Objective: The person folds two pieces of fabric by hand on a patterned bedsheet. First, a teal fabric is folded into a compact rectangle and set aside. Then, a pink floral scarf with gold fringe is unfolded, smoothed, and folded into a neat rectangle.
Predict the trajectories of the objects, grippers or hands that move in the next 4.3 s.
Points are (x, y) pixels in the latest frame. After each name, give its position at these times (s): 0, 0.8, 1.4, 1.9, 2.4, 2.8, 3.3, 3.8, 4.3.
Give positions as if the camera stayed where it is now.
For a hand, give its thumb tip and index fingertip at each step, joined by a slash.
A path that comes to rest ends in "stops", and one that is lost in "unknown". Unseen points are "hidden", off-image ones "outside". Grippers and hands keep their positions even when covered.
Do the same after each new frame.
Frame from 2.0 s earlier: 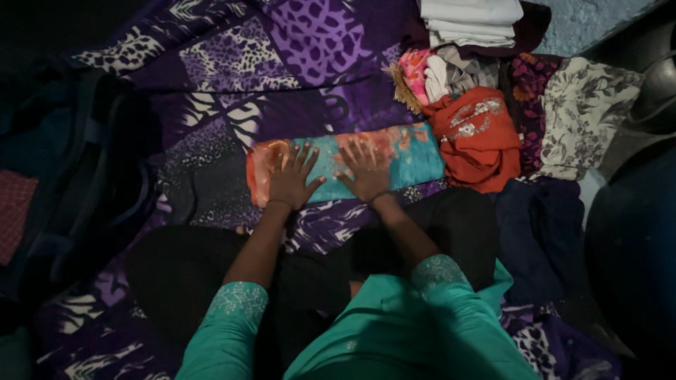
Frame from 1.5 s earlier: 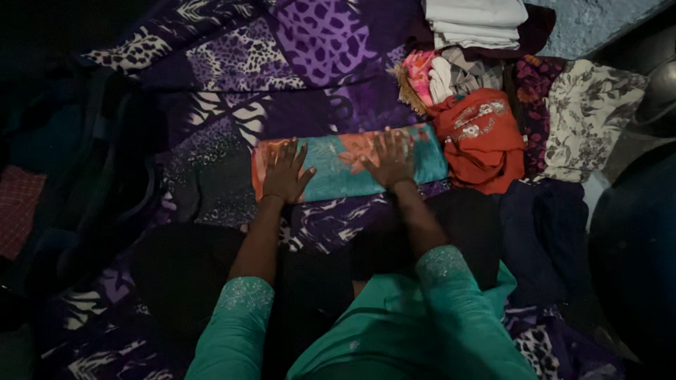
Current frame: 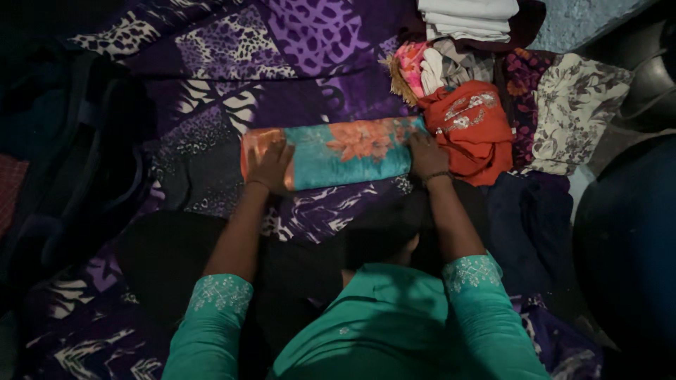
teal and orange floral fabric: (336, 154) (320, 168) (322, 164) (323, 159) (313, 154) (309, 155) (325, 149) (335, 151) (334, 160)
left hand: (296, 193)/(296, 144) (241, 157)/(242, 144) (254, 147)/(232, 138) (264, 169)/(247, 167) (270, 161)/(266, 162) (278, 157)/(257, 140) (307, 150)/(289, 121) (347, 186)/(346, 146) (345, 197)/(341, 158)
right hand: (413, 158)/(407, 142) (413, 130)/(418, 144) (395, 159)/(404, 139) (397, 153)/(402, 143) (378, 140)/(382, 126) (337, 177)/(333, 147) (323, 177)/(323, 151) (320, 181)/(320, 161) (299, 232)/(291, 220)

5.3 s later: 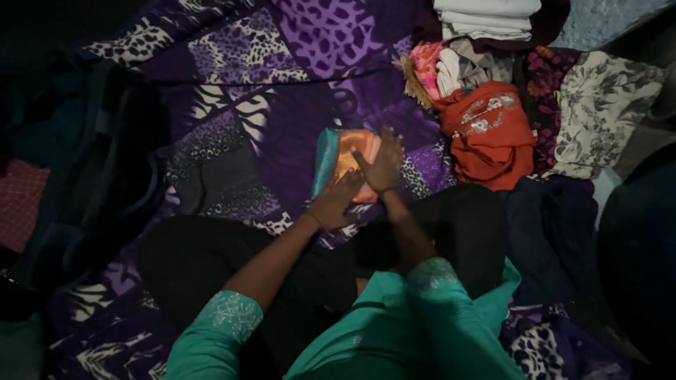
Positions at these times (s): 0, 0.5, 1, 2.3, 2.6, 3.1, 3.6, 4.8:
teal and orange floral fabric: (346, 164) (347, 163) (332, 162) (333, 168) (333, 167) stops
left hand: (358, 215)/(364, 175) (335, 158)/(340, 155) (305, 140)/(312, 140) (324, 161)/(293, 145) (327, 164)/(291, 140) (332, 167)/(304, 133) (334, 170)/(321, 144) (330, 167)/(322, 157)
right hand: (351, 153)/(380, 127) (351, 161)/(363, 152) (331, 178)/(324, 163) (359, 151)/(357, 146) (363, 152)/(363, 138) (333, 166)/(334, 140) (334, 161)/(341, 137) (357, 148)/(364, 147)

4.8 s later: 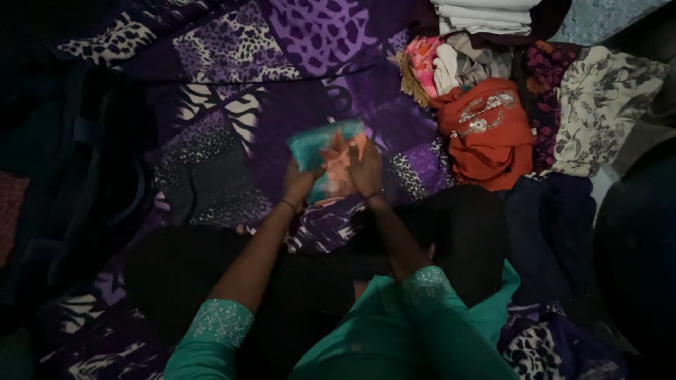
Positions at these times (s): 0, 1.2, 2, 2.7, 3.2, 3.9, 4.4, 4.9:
teal and orange floral fabric: (328, 160) (330, 166) (330, 166) (330, 165) (331, 164) (330, 165) (337, 153) (349, 154)
left hand: (325, 166)/(317, 155) (327, 175)/(308, 152) (327, 173)/(307, 150) (327, 173)/(311, 153) (328, 170)/(310, 149) (328, 176)/(306, 151) (327, 164)/(317, 138) (318, 152)/(328, 139)
right hand: (352, 146)/(360, 144) (327, 162)/(332, 135) (325, 161)/(332, 132) (351, 151)/(367, 140) (355, 150)/(361, 133) (333, 157)/(344, 131) (359, 140)/(360, 139) (374, 147)/(367, 142)

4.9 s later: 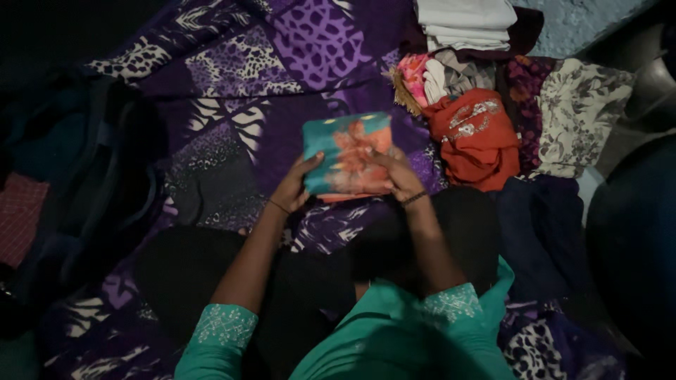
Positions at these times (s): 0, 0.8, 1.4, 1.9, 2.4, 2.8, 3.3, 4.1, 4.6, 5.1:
teal and orange floral fabric: (348, 156) (338, 156) (271, 138) (81, 232) outside (56, 130) (76, 129) (66, 148) (58, 144) (53, 136)
left hand: (319, 154)/(329, 144) (324, 168)/(336, 159) (256, 152)/(266, 142) (56, 259)/(67, 238) outside (35, 132)/(43, 126) (60, 115)/(55, 111) (81, 117)/(36, 111) (84, 117)/(30, 111) (75, 120)/(37, 110)
right hand: (370, 150)/(364, 146) (357, 172)/(354, 159) (347, 188)/(355, 168) (341, 210)/(341, 180) (345, 207)/(347, 178) (341, 210)/(343, 181) (337, 204)/(341, 179) (331, 201)/(337, 182) (336, 205)/(337, 184) (336, 204)/(342, 186)

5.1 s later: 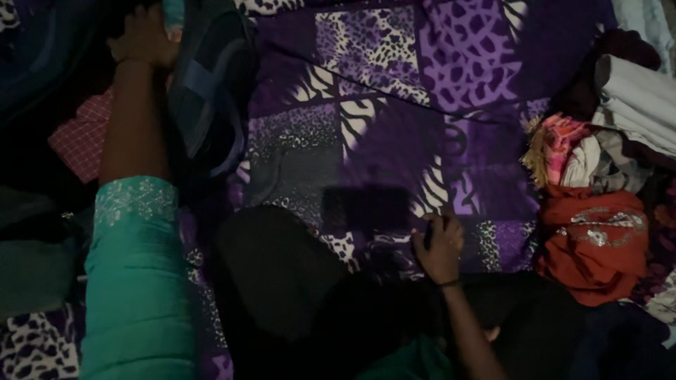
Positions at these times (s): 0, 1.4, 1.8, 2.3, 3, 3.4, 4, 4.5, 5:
teal and orange floral fabric: (158, 37) (195, 60) (189, 53) (177, 52) stops
pink floral scarf with gold fringe: (553, 146) (553, 146) (553, 146) (553, 146) (553, 146) (553, 146) (553, 146) (553, 133) (562, 124)
left hand: (189, 30)/(154, 4) (222, 80)/(151, 6) (194, 51)/(159, 16) (362, 126)/(354, 95) (373, 152)/(368, 141) (376, 154)/(374, 143) (387, 156)/(385, 148) (386, 163)/(387, 154) (389, 157)/(395, 157)
right hand: (414, 231)/(428, 215) (224, 79)/(207, 75) (277, 146)/(252, 105) (468, 237)/(492, 211) (557, 240)/(575, 232) (548, 188)/(554, 178) (542, 166)/(570, 146) (563, 158)/(572, 149) (531, 221)/(521, 184)

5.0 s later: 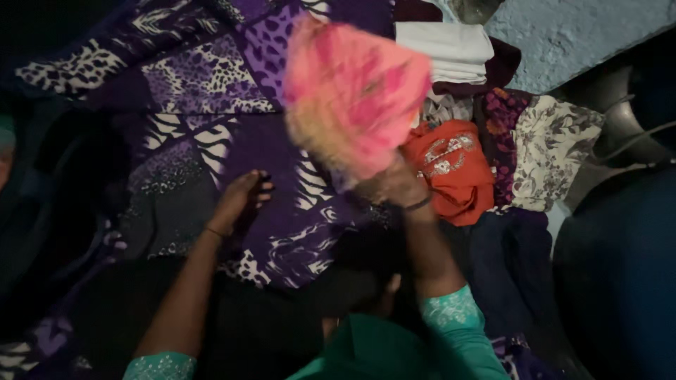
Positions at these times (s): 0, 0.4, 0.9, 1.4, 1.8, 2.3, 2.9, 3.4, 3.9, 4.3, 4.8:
pink floral scarf with gold fringe: (354, 97) (256, 201) (302, 197) (302, 199) (300, 204) (308, 211) (392, 232) (357, 170) (282, 160) stops
left hand: (256, 176)/(266, 174) (229, 163)/(264, 163) (304, 218)/(289, 191) (290, 199)/(275, 159) (298, 200)/(284, 161) (319, 244)/(322, 197) (311, 241)/(316, 230) (166, 165)/(167, 149) (213, 197)/(199, 182) (264, 211)/(246, 176) (265, 215)/(245, 178)
right hand: (373, 184)/(355, 157) (330, 230)/(322, 217) (331, 207)/(327, 197) (330, 208)/(335, 185) (324, 224)/(328, 188) (344, 223)/(339, 215) (458, 241)/(449, 233) (523, 199)/(533, 187) (372, 182)/(376, 167) (252, 193)/(247, 166) (360, 155)/(371, 127)

